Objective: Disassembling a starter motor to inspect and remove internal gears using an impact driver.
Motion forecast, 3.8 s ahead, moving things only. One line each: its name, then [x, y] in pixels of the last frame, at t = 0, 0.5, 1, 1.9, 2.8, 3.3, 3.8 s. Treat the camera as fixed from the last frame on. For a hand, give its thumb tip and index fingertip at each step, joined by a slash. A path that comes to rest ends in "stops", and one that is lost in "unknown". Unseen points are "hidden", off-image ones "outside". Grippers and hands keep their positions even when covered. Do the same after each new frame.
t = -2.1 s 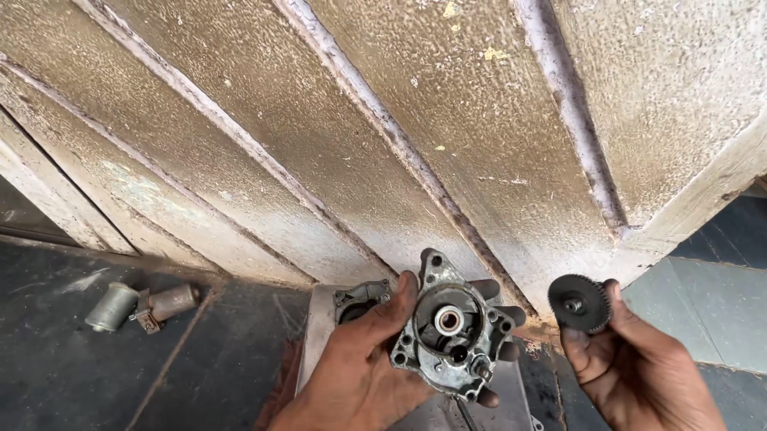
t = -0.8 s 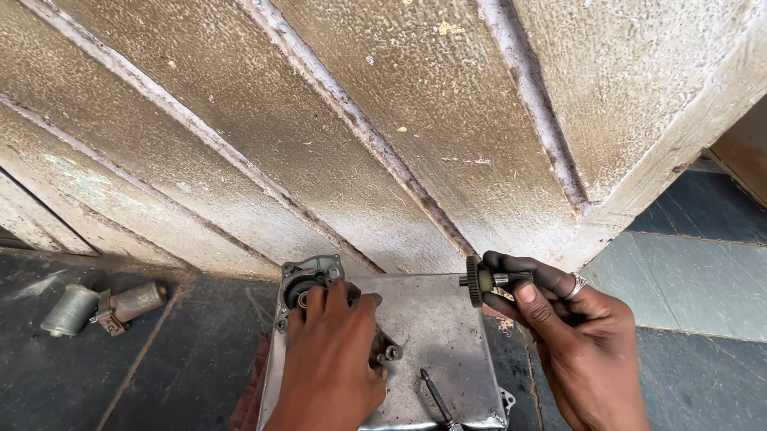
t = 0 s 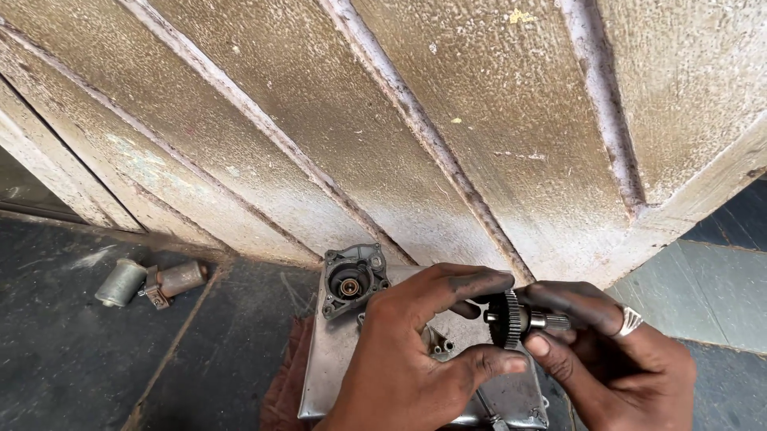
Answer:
black gear on splined shaft: [513, 320] [482, 306] [501, 321] [507, 320] [531, 283] [485, 319] [530, 320]
gray gear cover with bronze bushing: [352, 284] [352, 284] [352, 284] [352, 284] [352, 284] [365, 276] [386, 267]
small olive spacer sleeve: [525, 320] [557, 325] [540, 331] [518, 325] [500, 320] [493, 319] hidden
left hand: [531, 365]/[508, 288] [493, 349]/[479, 278] [514, 369]/[496, 293] [508, 351]/[501, 303] [482, 320]/[479, 301] [384, 280]/[372, 267] [410, 270]/[396, 266]
right hand: [535, 341]/[539, 294] [565, 341]/[570, 315] [550, 353]/[553, 320] [561, 345]/[570, 327] [577, 303]/[545, 306] [516, 322]/[521, 327] [501, 318]/[506, 294]

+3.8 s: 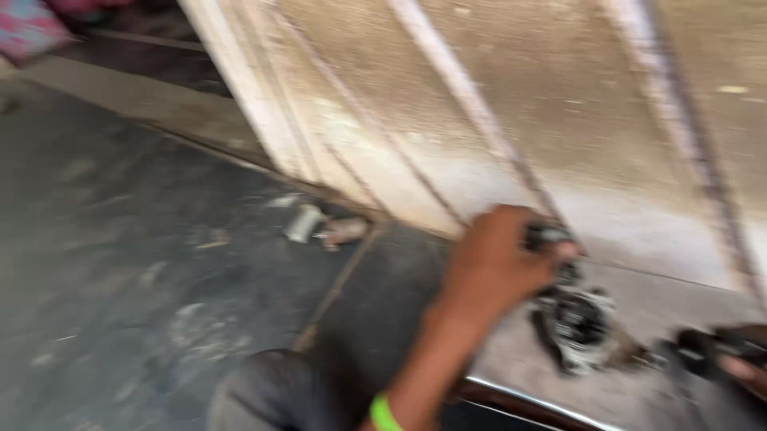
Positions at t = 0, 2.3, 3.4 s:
black gear on splined shaft: [695, 351] hidden [734, 379]
gray gear cover with bronze bushing: [551, 249] [554, 266] [554, 266]
left hand: [572, 259]/[551, 253] [442, 255]/[425, 256] [424, 237]/[418, 235]
right hand: [653, 340]/[662, 314] outside [719, 368]/[706, 376]

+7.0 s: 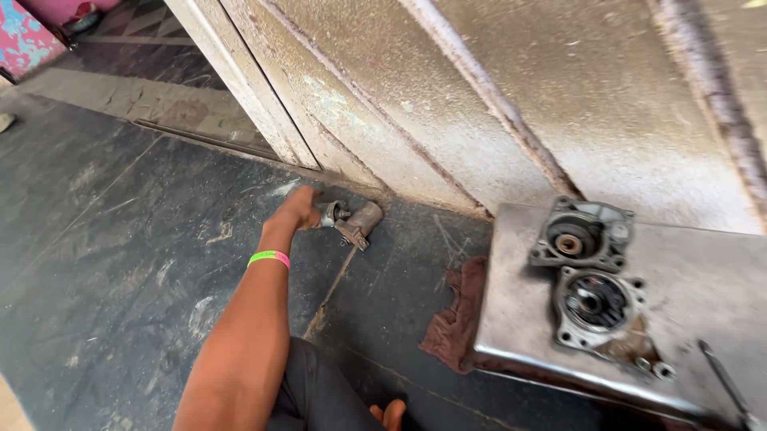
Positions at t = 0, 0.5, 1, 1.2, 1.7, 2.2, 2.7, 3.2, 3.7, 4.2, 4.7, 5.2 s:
black gear on splined shaft: hidden hidden hidden outside outside outside outside outside outside outside outside [751, 212]
black gear on shaft with bearing: hidden [325, 379] [332, 366] [224, 235] [711, 223] [700, 257] [700, 255] [710, 259] [725, 259] [721, 265] [697, 233] [679, 194]
left hand: [314, 220]/[319, 192] [288, 387]/[288, 356] [340, 373]/[331, 349] [251, 248]/[251, 232] outside/[760, 197] [704, 229]/[713, 214] [724, 229]/[730, 228] [761, 262]/[754, 251] outside outside [731, 243]/[731, 225] [700, 222]/[690, 164]

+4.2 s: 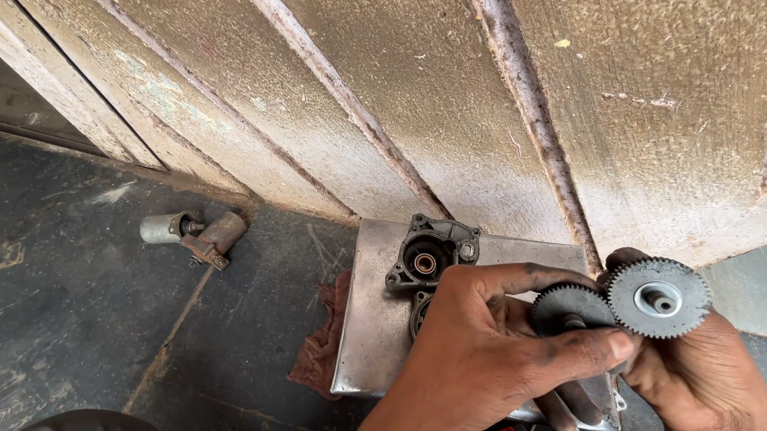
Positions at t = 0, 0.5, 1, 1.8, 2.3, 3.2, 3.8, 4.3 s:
black gear on splined shaft: [659, 298] [645, 300] [591, 253] [587, 244] [572, 242] [562, 246] [558, 262] [441, 203]
black gear on shaft with bearing: [572, 315] [552, 282] [538, 236] [537, 239] [538, 260] [520, 256] [496, 250] [395, 202]
left hand: [611, 348]/[611, 316] [581, 317]/[579, 284] [555, 281]/[546, 215] [590, 307]/[544, 220] [582, 310]/[557, 238] [556, 280]/[546, 236] [526, 270]/[519, 236] [422, 211]/[410, 189]
right hand: [652, 276]/[619, 270] [657, 291]/[645, 262] [646, 283]/[687, 268] [640, 268]/[649, 249] [601, 272]/[612, 255] [606, 290]/[593, 262] [601, 270]/[581, 251] [515, 319]/[512, 305]

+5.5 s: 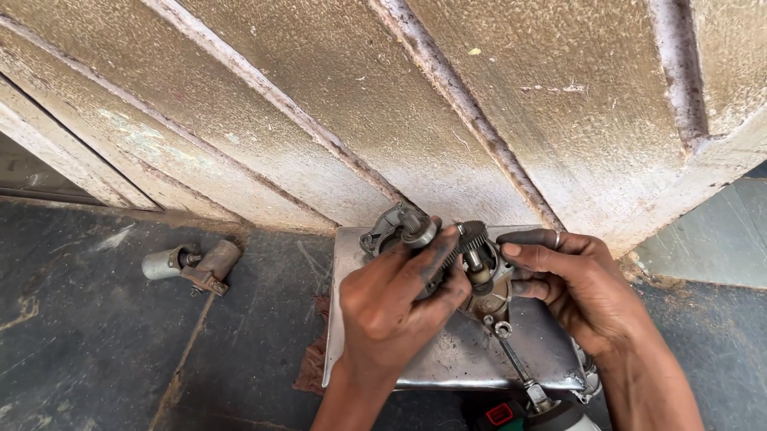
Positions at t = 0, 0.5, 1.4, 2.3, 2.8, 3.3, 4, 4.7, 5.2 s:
starter motor housing with black brush holder: [489, 291] [469, 275] [456, 298] stops
black gear on splined shaft: [472, 238] [382, 210] [366, 226] [370, 230] [392, 239] [456, 255] [455, 252] [484, 264] [484, 257]
black gear on shaft with bearing: [434, 254] [357, 225] [333, 219] [329, 227] [349, 230] [402, 238] [405, 244] [430, 247] [430, 244]
small olive spacer sleeve: [482, 280] [429, 335] [429, 335] [429, 335] [477, 303] [543, 259] [461, 254] [498, 267] [498, 258]
left hand: [451, 257]/[444, 227] [362, 218]/[365, 207] [348, 218]/[356, 206] [350, 221]/[352, 212] [376, 229]/[371, 220] [438, 241]/[437, 238] [429, 238]/[431, 243] [462, 245]/[462, 242] [458, 240]/[459, 241]
right hand: [517, 251]/[507, 244] [508, 256]/[523, 262] [506, 364]/[504, 343] [436, 323]/[440, 341] [427, 364]/[440, 342] [523, 269]/[524, 237] [500, 268]/[525, 219] [542, 268]/[534, 261] [519, 275]/[497, 245]

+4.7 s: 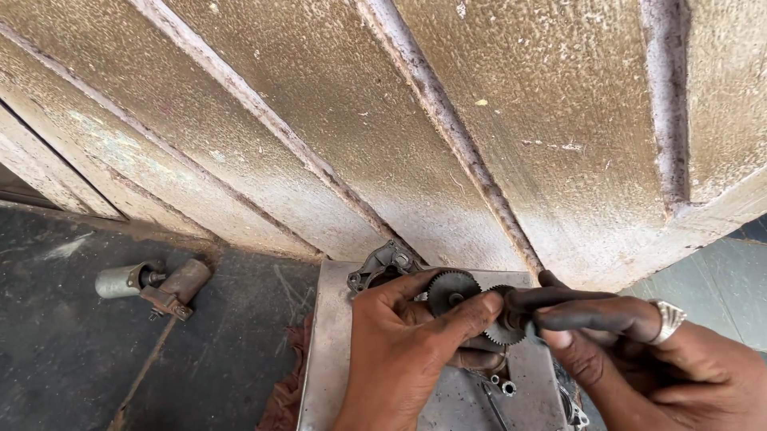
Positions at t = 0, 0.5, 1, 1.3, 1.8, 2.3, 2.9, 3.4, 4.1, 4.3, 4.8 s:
black gear on splined shaft: [505, 315] [510, 311] [536, 319] [583, 284] [510, 280] [477, 278] [460, 298] [444, 308] [436, 310] [449, 315] [423, 303]
black gear on shaft with bearing: [453, 293] [453, 291] [468, 309] [464, 311] [400, 270] [340, 266] [369, 267] [376, 269] [370, 267] [384, 268] [347, 263]
gray gear cover with bronze bushing: [386, 268] [386, 268] [386, 268] [386, 268] [386, 268] [386, 268] [428, 300] [431, 302] [438, 300] [452, 300] [418, 299]
small olive spacer sleeve: [516, 317] [520, 311] [535, 313] [587, 274] [503, 275] [472, 275] hidden hidden hidden hidden hidden
left hand: [489, 296]/[484, 291] [486, 292]/[480, 288] [491, 299]/[508, 304] [457, 279]/[482, 297] [396, 266]/[403, 247] [378, 264]/[357, 270] [415, 279]/[391, 259] [427, 284]/[401, 266] [422, 281]/[395, 259] [430, 283]/[403, 260] [384, 278]/[369, 264]
right hand: [561, 324]/[553, 315] [544, 333]/[525, 300] [548, 350]/[531, 280] [610, 304]/[568, 257] [512, 304]/[530, 257] [508, 283]/[489, 263] [461, 320]/[466, 284] [450, 332]/[446, 284] [450, 322]/[453, 299] [453, 317]/[467, 302] [494, 281]/[498, 271]

